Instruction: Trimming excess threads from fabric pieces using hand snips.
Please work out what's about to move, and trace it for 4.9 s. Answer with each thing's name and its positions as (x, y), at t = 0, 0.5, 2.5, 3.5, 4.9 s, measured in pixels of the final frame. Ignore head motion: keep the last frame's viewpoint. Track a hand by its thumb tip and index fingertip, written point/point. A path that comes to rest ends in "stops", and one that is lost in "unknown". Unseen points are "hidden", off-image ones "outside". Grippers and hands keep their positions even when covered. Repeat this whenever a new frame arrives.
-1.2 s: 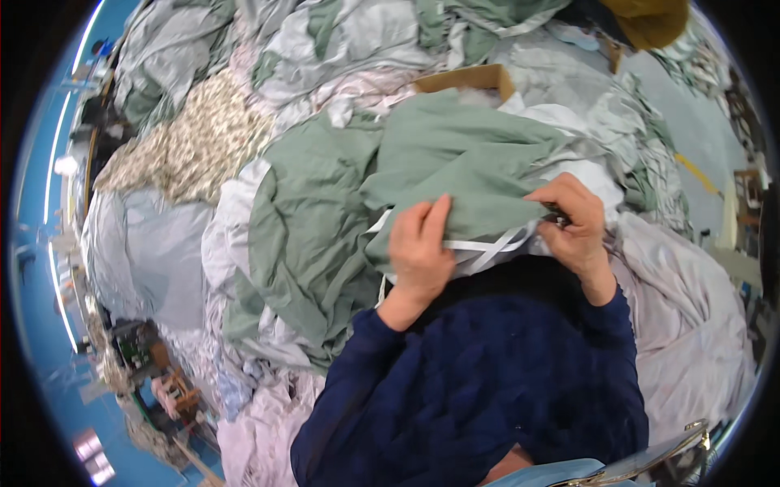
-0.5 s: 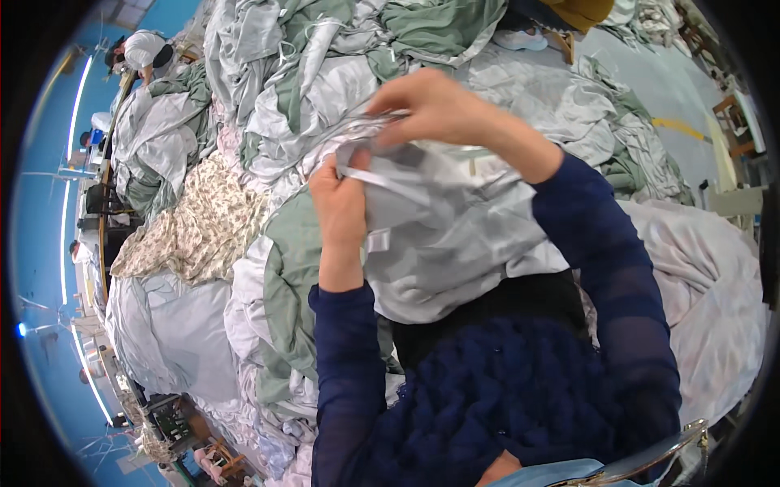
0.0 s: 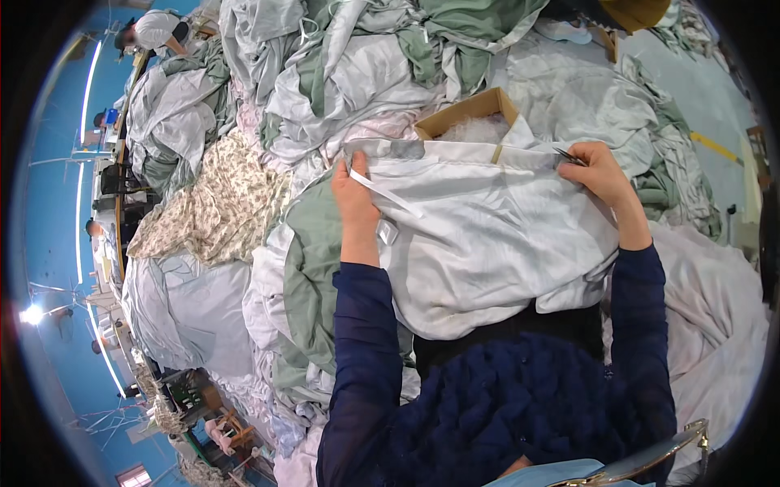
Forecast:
green and light gray fabric piece with white ties: (487, 231) (495, 232) (515, 237) (509, 255) (510, 254)
small black thread snips: (570, 157) (574, 155) (602, 184) (577, 269) (580, 272)
left hand: (359, 151)/(360, 148) (361, 154)/(363, 152) (553, 225)/(553, 223) (562, 265)/(569, 262) (565, 267)/(568, 266)
right hand: (561, 172)/(564, 171) (565, 171)/(567, 171) (587, 199)/(592, 177) (574, 280)/(585, 262) (582, 281)/(589, 266)

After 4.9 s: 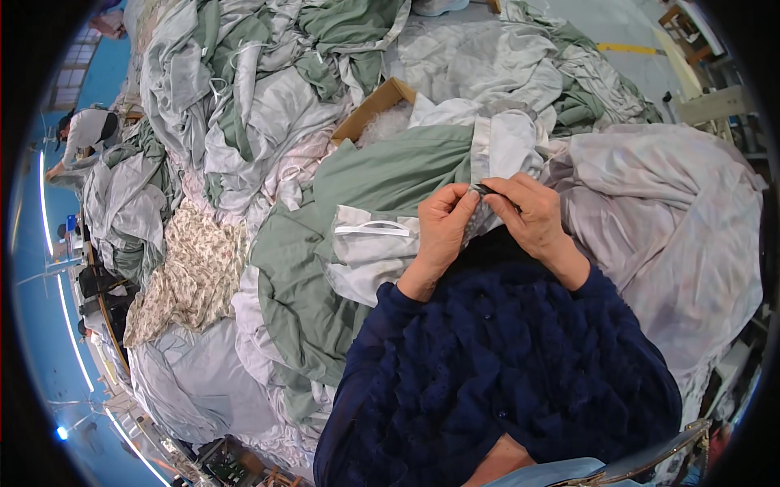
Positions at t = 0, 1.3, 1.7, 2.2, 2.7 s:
small black thread snips: (485, 190) (491, 190) (509, 181) (515, 189) (529, 174)
left hand: (473, 194)/(478, 192) (478, 196)/(483, 196) (486, 198)/(488, 199) (454, 223)/(451, 213) (341, 234)/(342, 232)
right hand: (492, 198)/(490, 181) (498, 196)/(496, 182) (497, 199)/(498, 172) (504, 195)/(507, 190) (517, 178)/(521, 175)

